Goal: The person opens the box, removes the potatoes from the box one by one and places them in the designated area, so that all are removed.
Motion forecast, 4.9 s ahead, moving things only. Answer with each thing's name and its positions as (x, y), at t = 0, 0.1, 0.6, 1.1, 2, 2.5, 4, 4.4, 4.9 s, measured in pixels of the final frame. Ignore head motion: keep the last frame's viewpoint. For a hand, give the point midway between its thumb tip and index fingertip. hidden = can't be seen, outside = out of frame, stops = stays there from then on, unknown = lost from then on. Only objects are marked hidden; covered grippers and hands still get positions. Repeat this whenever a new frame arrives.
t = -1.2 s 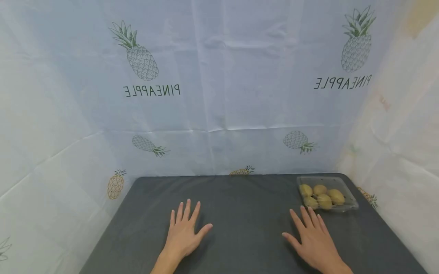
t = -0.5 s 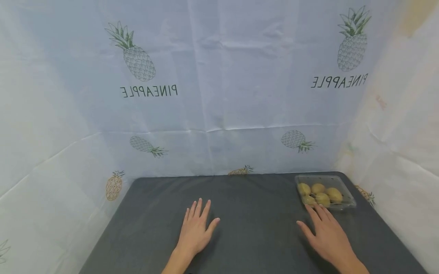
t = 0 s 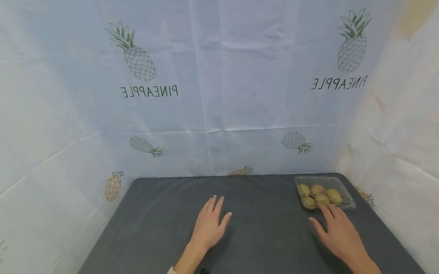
clear plastic clamshell box: (324, 193) (324, 193) (324, 193) (324, 193) (324, 193) (324, 193) (321, 193) (315, 193) (307, 194)
yellow potato: (322, 200) (322, 200) (322, 200) (322, 200) (322, 200) (322, 200) (318, 201) (313, 201) (305, 200)
yellow potato: (317, 190) (317, 190) (317, 190) (317, 190) (317, 190) (317, 190) (314, 190) (309, 190) (302, 190)
left hand: (227, 207) (230, 206) (248, 200) (260, 195) (287, 192) (302, 192) (307, 195) (302, 195) (294, 195)
right hand: (318, 216) (320, 215) (328, 208) (336, 203) (344, 197) (345, 197) (343, 199) (337, 199) (328, 199)

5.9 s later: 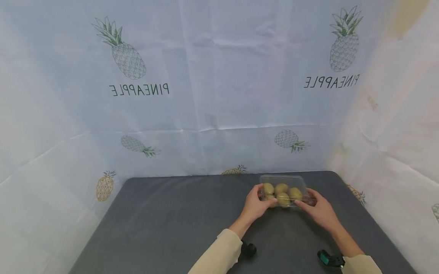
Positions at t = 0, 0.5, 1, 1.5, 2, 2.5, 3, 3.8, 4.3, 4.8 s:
clear plastic clamshell box: (285, 192) (276, 192) (268, 192) (260, 192) (251, 191) (242, 192) (236, 192) stops
yellow potato: (283, 199) (274, 200) (266, 200) (258, 200) (249, 199) (240, 199) (235, 200) stops
yellow potato: (281, 189) (272, 189) (265, 189) (258, 189) (249, 188) (241, 189) (235, 190) stops
left hand: (271, 193) (261, 193) (253, 194) (244, 194) (235, 194) (227, 194) (220, 195) stops
right hand: (305, 197) (295, 198) (286, 197) (278, 197) (268, 196) (259, 197) (253, 197) (248, 199) (245, 199) (244, 198)

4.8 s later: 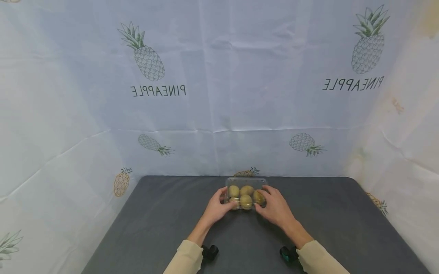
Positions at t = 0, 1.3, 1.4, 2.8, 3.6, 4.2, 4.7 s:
right hand: (257, 201) (259, 198) (259, 197) (269, 180) (268, 171) (267, 173) (267, 178)

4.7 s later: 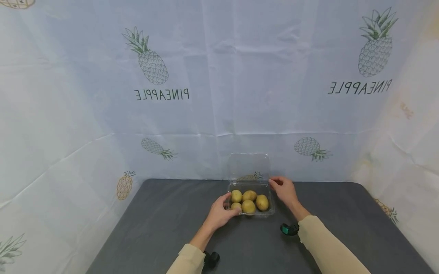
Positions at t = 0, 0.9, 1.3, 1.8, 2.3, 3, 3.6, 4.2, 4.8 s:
yellow potato: (249, 207) (249, 207) (249, 207) (249, 207) (249, 207) (248, 207) (248, 205) (250, 199) (264, 194)
right hand: (271, 182) (271, 187) (263, 191) (253, 198) (247, 203) (246, 207) (247, 205) (251, 199) (263, 194)

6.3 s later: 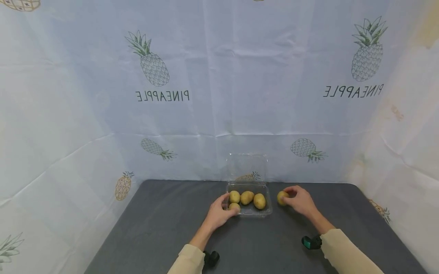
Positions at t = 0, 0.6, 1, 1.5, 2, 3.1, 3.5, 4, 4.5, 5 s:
right hand: (285, 197) (282, 195) (283, 195) (286, 196) (283, 193) (266, 194) (259, 194) (252, 194) (247, 196) (244, 200)

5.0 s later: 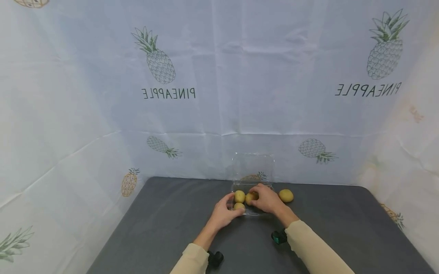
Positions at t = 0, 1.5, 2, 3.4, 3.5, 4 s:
yellow potato: (251, 199) (255, 196) (264, 196) (301, 192) (302, 193) (303, 196)
right hand: (250, 201) (252, 198) (260, 198) (298, 193) (300, 193) (301, 198)

